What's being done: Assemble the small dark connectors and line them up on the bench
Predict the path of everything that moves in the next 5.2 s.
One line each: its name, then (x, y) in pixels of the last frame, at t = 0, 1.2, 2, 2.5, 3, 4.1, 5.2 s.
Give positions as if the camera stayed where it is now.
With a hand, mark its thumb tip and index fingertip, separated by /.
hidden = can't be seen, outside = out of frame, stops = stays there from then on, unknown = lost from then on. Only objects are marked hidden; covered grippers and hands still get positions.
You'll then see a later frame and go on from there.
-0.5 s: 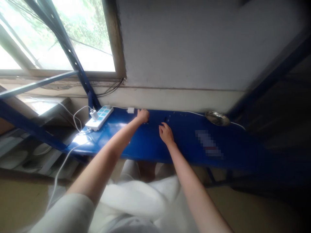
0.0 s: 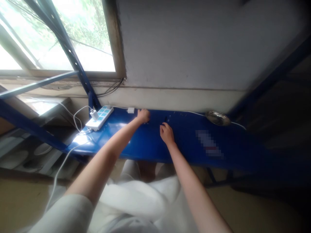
small dark connector: hidden (164, 123) (149, 128) (149, 128) (148, 126) stops
thin translucent sleeve: hidden hidden hidden (165, 119) (155, 123) stops
left hand: (150, 118)/(150, 116) (163, 123)/(164, 123) (150, 128)/(150, 127) (150, 128)/(149, 127) (148, 127)/(148, 126) (147, 126)/(147, 124) (149, 126)/(148, 122)
right hand: (162, 127)/(159, 127) (168, 128)/(168, 124) (163, 123)/(167, 120) (165, 123)/(164, 122) (159, 126)/(157, 126) stops

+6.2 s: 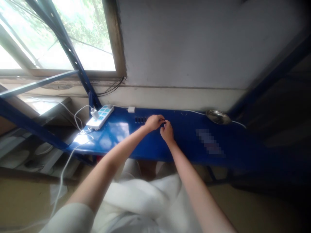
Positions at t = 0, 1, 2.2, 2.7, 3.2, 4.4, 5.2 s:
small dark connector: (164, 122) (152, 119) hidden (152, 120) stops
left hand: (164, 122)/(165, 121) (152, 118)/(153, 119) (155, 114)/(155, 113) (137, 123)/(139, 126) stops
right hand: (164, 128)/(163, 121) (164, 128)/(164, 121) (164, 128)/(164, 121) (164, 127)/(164, 121) (165, 127)/(164, 121) (158, 126)/(157, 123) (152, 123)/(153, 122)

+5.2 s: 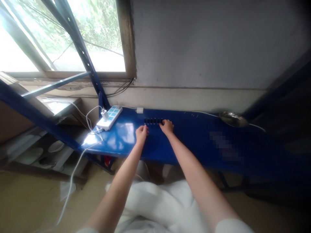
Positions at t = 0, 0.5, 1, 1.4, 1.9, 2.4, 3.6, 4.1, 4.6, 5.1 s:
small dark connector: (161, 122) (162, 122) (162, 129) (161, 128) (161, 128) (159, 129) (158, 129) (159, 128) (159, 129) (153, 127)
left hand: (146, 126)/(148, 129) (149, 126)/(151, 130) (161, 130)/(161, 127) (158, 130)/(159, 128) (159, 129)/(158, 130) (157, 128)/(157, 134) (155, 126)/(156, 133) (157, 129)/(158, 127) (156, 128)/(157, 131) (153, 125)/(154, 130)
right hand: (161, 124)/(162, 124) (162, 124)/(162, 124) (165, 129)/(163, 128) (165, 129)/(163, 128) (165, 129)/(163, 131) (164, 129)/(163, 133) (164, 129)/(162, 131) (164, 128)/(163, 129) (164, 129)/(163, 133) (169, 127)/(168, 133)

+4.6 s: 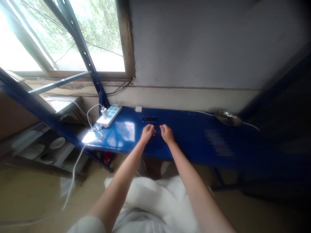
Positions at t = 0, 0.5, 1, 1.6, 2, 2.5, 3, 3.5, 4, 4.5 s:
small dark connector: (156, 126) (151, 125) (155, 128) (156, 128) (163, 123) (172, 115) (174, 115) stops
right hand: (161, 127)/(160, 130) (166, 125)/(165, 130) (158, 129)/(157, 129) (156, 131)/(154, 131) (162, 125)/(162, 125) (173, 118)/(173, 118) (174, 118)/(174, 117) (177, 119)/(176, 119) (180, 121)/(180, 118) (157, 123)/(157, 118)

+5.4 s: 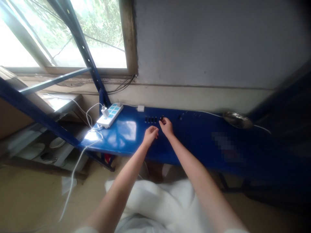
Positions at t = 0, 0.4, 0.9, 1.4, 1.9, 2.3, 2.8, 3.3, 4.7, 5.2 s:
small dark connector: (161, 119) (166, 123) (160, 127) (161, 129) (154, 126) (157, 129) (158, 131) (181, 121) stops
right hand: (160, 121)/(160, 120) (166, 126)/(165, 122) (164, 129)/(160, 124) (165, 128)/(164, 132) (172, 126)/(169, 130) (160, 131)/(159, 131) (159, 132)/(159, 133) (179, 122)/(180, 123) (181, 122)/(180, 122) (182, 124)/(182, 123)

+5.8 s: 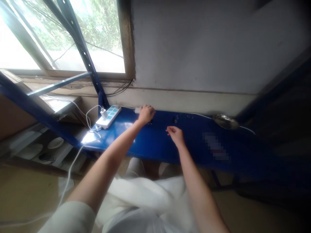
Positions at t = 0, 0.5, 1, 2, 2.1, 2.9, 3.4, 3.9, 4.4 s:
small dark connector: (152, 122) (151, 120) (152, 119) (154, 121) (155, 121) (154, 120) (156, 121) (158, 120) (173, 119)
left hand: (155, 113)/(154, 113) (151, 120)/(152, 118) (153, 119)/(153, 120) (154, 120)/(154, 121) (154, 121)/(153, 122) (153, 121)/(152, 123) (155, 120)/(154, 121) (155, 122)/(158, 119) (152, 126)/(153, 125)
right hand: (168, 128)/(167, 128) (163, 129)/(162, 128) (164, 128)/(163, 128) (164, 121)/(164, 127) (164, 121)/(164, 126) (166, 121)/(165, 121) (157, 123)/(158, 124) (156, 124)/(157, 125) (170, 119)/(171, 121)

